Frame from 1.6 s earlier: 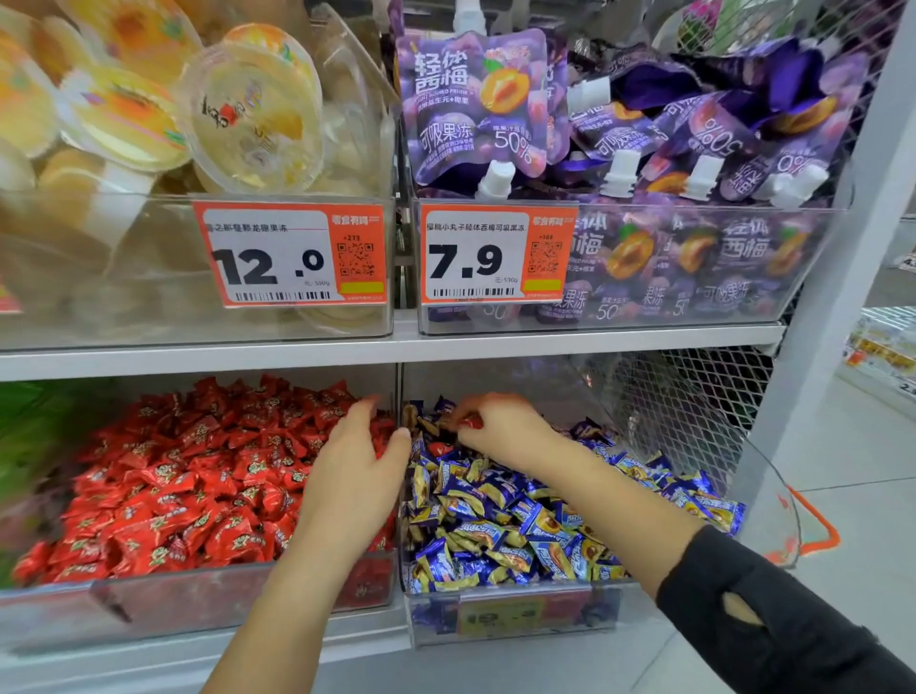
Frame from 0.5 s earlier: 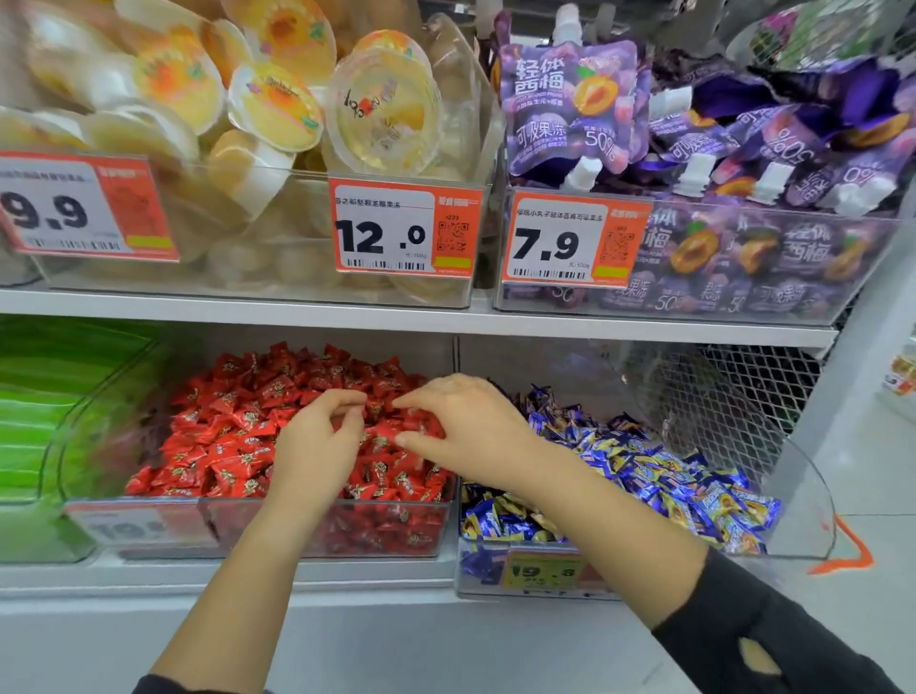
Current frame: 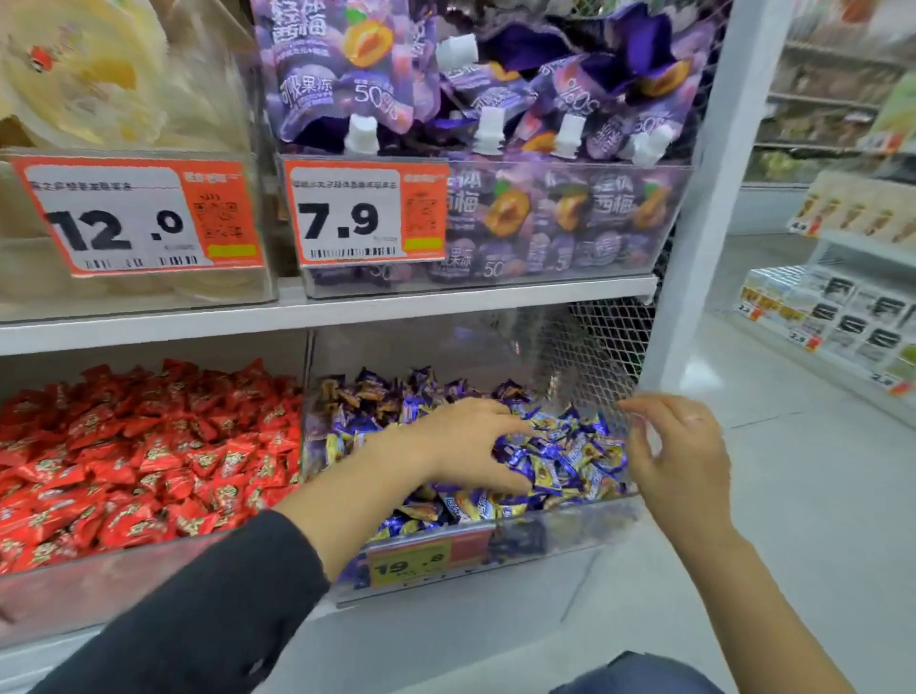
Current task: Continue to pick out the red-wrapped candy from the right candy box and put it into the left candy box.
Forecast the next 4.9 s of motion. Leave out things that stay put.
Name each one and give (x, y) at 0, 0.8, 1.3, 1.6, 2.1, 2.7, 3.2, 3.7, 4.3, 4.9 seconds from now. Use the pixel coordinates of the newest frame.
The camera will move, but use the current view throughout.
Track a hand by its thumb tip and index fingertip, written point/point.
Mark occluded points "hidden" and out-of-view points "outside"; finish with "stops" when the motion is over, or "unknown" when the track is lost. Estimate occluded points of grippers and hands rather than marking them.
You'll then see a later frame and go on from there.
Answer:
clear bin of blue-wrapped candies: (472, 465) (500, 461) (488, 455) (480, 459) stops
red-wrapped candy: hidden hidden hidden hidden hidden hidden (470, 402) (501, 464) stops
left hand: (531, 478)/(537, 420) (539, 391)/(527, 375) (423, 422)/(430, 392) (419, 389)/(442, 379) (399, 409)/(407, 411) (398, 402)/(404, 403) (398, 398)/(411, 402) (412, 403)/(420, 405) (397, 393)/(393, 407) (408, 361)/(415, 366)
right hand: (638, 420)/(624, 407) (645, 435)/(643, 403) (649, 431)/(641, 398) (644, 423)/(635, 400) (443, 422)/(425, 420) (450, 434)/(414, 414) (473, 430)/(463, 404) (451, 438)/(435, 411) (434, 441)/(431, 423) (520, 396)/(517, 360)

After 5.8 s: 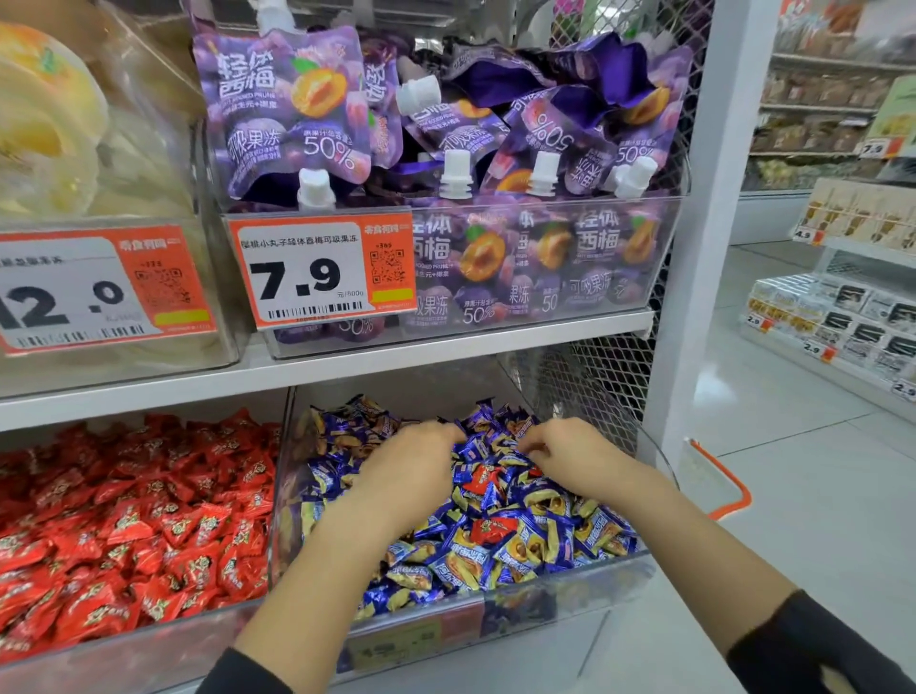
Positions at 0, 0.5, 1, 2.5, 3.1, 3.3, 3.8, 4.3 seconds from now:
clear bin of blue-wrapped candies: (472, 515) (472, 515) (472, 515) (472, 515) (449, 514) (453, 517) stops
red-wrapped candy: (491, 529) (491, 529) (491, 529) (188, 472) hidden hidden hidden hidden
left hand: (433, 455)/(460, 424) (451, 485)/(476, 471) (415, 451)/(427, 465) (203, 458)/(203, 447) (338, 446)/(304, 404) (336, 447)/(313, 409) (335, 452)/(320, 421) (337, 451)/(322, 422)
right hand: (536, 449)/(516, 445) (513, 472)/(513, 459) (518, 450)/(511, 447) (196, 460)/(192, 454) (436, 467)/(429, 432) (433, 464)/(424, 450) (449, 470)/(440, 447) (466, 417)/(468, 412)

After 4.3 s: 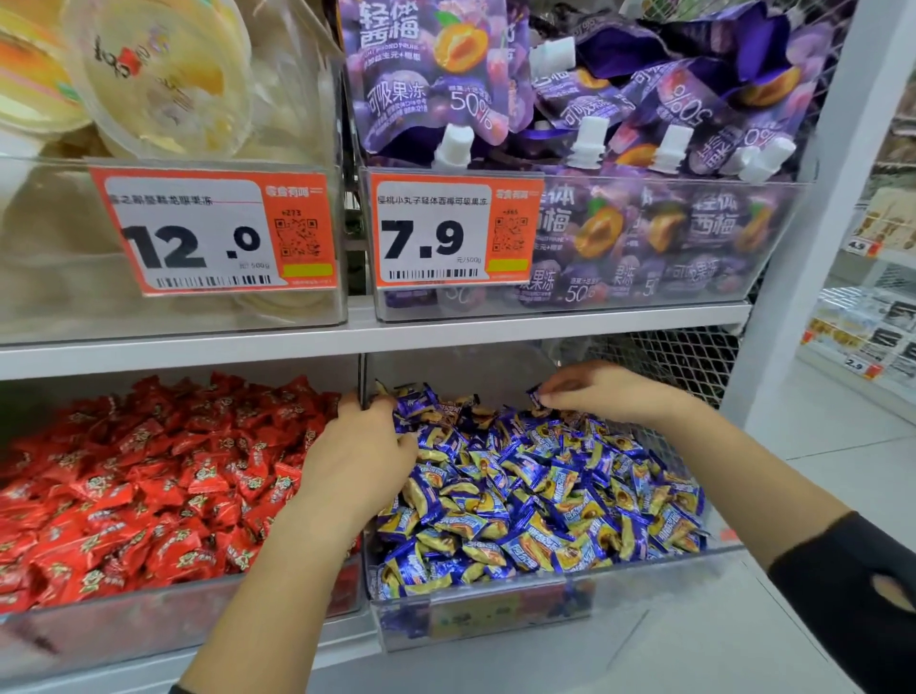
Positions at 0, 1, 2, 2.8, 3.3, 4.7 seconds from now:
left hand: (411, 423)/(392, 393) (409, 426)/(397, 408) (418, 405)/(406, 379) (463, 413)/(464, 413) (497, 462)/(510, 449) (401, 440)/(381, 389)
right hand: (535, 401)/(533, 396) (464, 461)/(466, 450) (516, 426)/(503, 415) (509, 423)/(497, 407) (580, 472)/(561, 442) (524, 438)/(506, 407)

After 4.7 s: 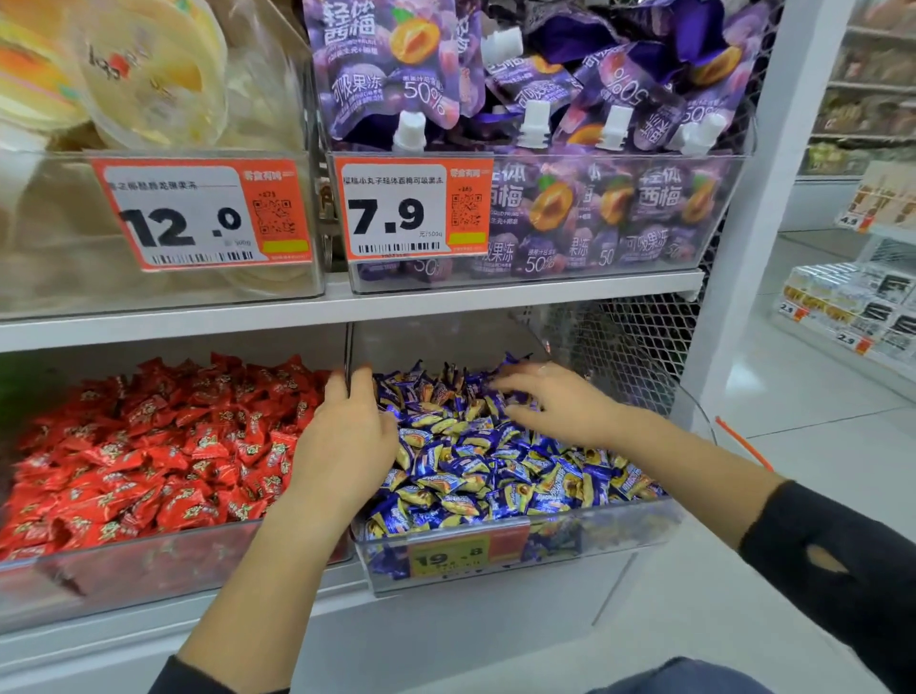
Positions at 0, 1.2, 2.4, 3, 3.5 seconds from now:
clear bin of blue-wrapped candies: (508, 458) (520, 455) (529, 472) (522, 466) (506, 424)
left hand: (384, 406)/(365, 362) (599, 494)/(590, 434) (500, 464)/(474, 465) (441, 531)/(419, 499) (437, 470)/(421, 446)
right hand: (502, 406)/(486, 379) (692, 462)/(678, 487) (696, 465)/(728, 430) (606, 508)/(613, 491) (590, 450)/(592, 432)

